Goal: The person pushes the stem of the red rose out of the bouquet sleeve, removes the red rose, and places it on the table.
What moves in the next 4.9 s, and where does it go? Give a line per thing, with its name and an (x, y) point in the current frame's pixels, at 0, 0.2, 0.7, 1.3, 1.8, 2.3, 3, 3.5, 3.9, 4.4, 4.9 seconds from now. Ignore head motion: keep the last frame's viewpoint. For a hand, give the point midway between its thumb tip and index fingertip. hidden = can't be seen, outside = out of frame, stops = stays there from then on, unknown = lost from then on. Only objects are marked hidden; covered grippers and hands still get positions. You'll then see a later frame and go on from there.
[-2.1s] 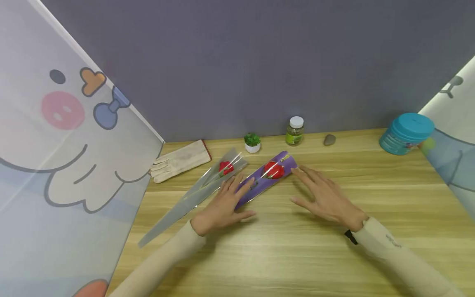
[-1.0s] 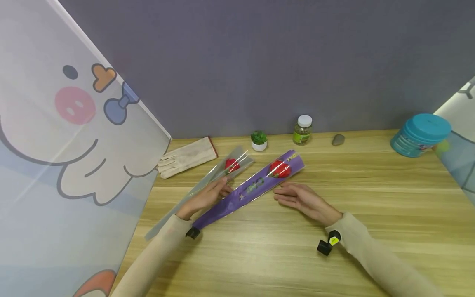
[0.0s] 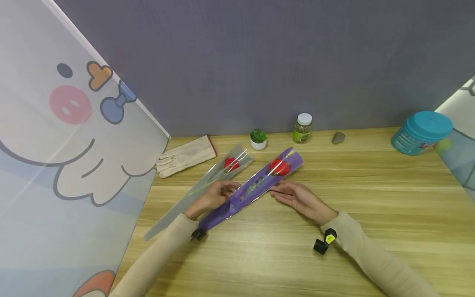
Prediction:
purple bouquet sleeve: (252, 188) (253, 187) (259, 191) (263, 193) (269, 195) (275, 194) (279, 197) (279, 194) (282, 189) (291, 174) (295, 172)
red rose with leafy stem: (280, 167) (281, 166) (285, 161) (284, 161) (289, 159) (296, 159) (303, 160) (305, 155) (309, 151) (325, 136) (329, 135)
left hand: (231, 196) (233, 196) (243, 196) (248, 198) (256, 200) (262, 202) (266, 202) (264, 201) (267, 203) (266, 214) (267, 215)
right hand: (282, 185) (281, 186) (283, 184) (283, 185) (287, 182) (290, 179) (293, 178) (297, 176) (301, 170) (315, 156) (318, 154)

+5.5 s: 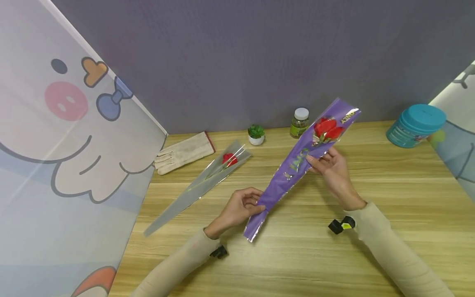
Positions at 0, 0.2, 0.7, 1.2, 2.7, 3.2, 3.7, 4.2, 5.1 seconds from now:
red rose with leafy stem: (327, 130) (325, 128) (323, 130) (321, 129) (309, 131) (305, 131) (304, 127) (310, 120) (308, 119)
left hand: (266, 206) (266, 207) (268, 205) (267, 206) (272, 207) (275, 208) (279, 207) (278, 212) (278, 203)
right hand: (313, 151) (311, 153) (305, 161) (304, 160) (294, 166) (294, 166) (297, 159) (304, 151) (303, 150)

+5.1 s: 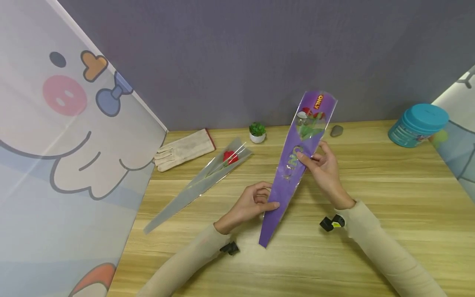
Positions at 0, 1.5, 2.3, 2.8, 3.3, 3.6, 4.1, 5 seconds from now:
red rose with leafy stem: (312, 117) (311, 120) (309, 103) (303, 101) (302, 100) (307, 96) (318, 87) (315, 88)
left hand: (280, 202) (284, 203) (285, 200) (285, 198) (285, 200) (283, 203) (281, 206) (285, 190)
right hand: (306, 149) (301, 154) (294, 164) (291, 167) (290, 170) (291, 167) (297, 159) (294, 161)

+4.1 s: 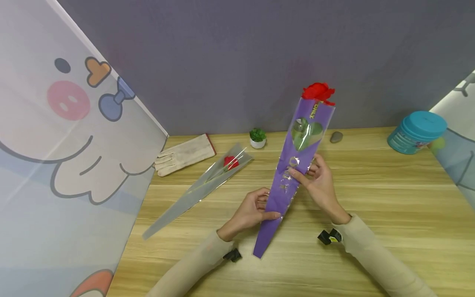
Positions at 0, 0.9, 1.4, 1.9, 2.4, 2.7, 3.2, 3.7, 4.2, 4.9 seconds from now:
red rose with leafy stem: (318, 93) (314, 94) (313, 96) (313, 97) (309, 97) (311, 100) (310, 98) (309, 96) (308, 95) (329, 88)
left hand: (281, 211) (285, 195) (286, 196) (286, 197) (286, 198) (284, 196) (283, 193) (283, 193) (282, 194) (284, 202)
right hand: (297, 164) (294, 167) (293, 168) (294, 167) (294, 167) (293, 169) (291, 172) (290, 175) (289, 178) (295, 171)

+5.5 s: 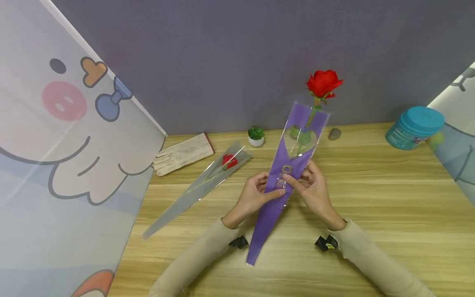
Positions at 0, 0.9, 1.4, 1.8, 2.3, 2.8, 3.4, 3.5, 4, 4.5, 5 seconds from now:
purple bouquet sleeve: (285, 173) (281, 177) (282, 183) (285, 187) (283, 193) (273, 200) (266, 207) (265, 207) (254, 203) (250, 200) (252, 200)
red rose with leafy stem: (324, 84) (324, 93) (332, 102) (341, 113) (340, 119) (353, 115) (398, 92) (418, 85) (458, 76) (383, 121) (342, 144)
left hand: (284, 187) (283, 190) (282, 197) (283, 202) (281, 203) (271, 204) (258, 206) (256, 206) (246, 203) (243, 200) (244, 198)
right hand: (290, 170) (295, 166) (328, 133) (334, 133) (332, 137) (342, 131) (382, 108) (399, 99) (450, 96) (385, 142) (351, 160)

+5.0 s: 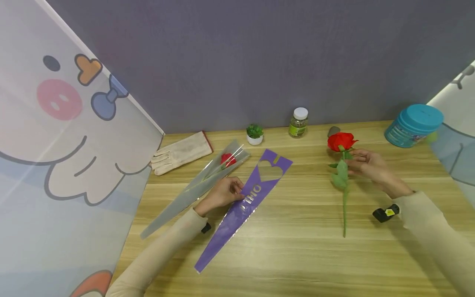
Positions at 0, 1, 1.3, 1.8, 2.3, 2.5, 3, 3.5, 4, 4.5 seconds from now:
red rose with leafy stem: (341, 143) (329, 148) stops
rose in grey sleeve: (200, 185) (200, 185) (200, 185) (200, 185) (200, 185) (200, 185) (200, 185) (202, 186) (205, 190) (222, 189)
left hand: (242, 197) (241, 196) (238, 196) (222, 188) (201, 185) (196, 185) (188, 182) (187, 187) (194, 187) (212, 184)
right hand: (350, 159) (348, 161) (353, 158) (320, 163) (262, 177) (241, 184) (223, 184) (221, 183) (223, 182) (238, 170)

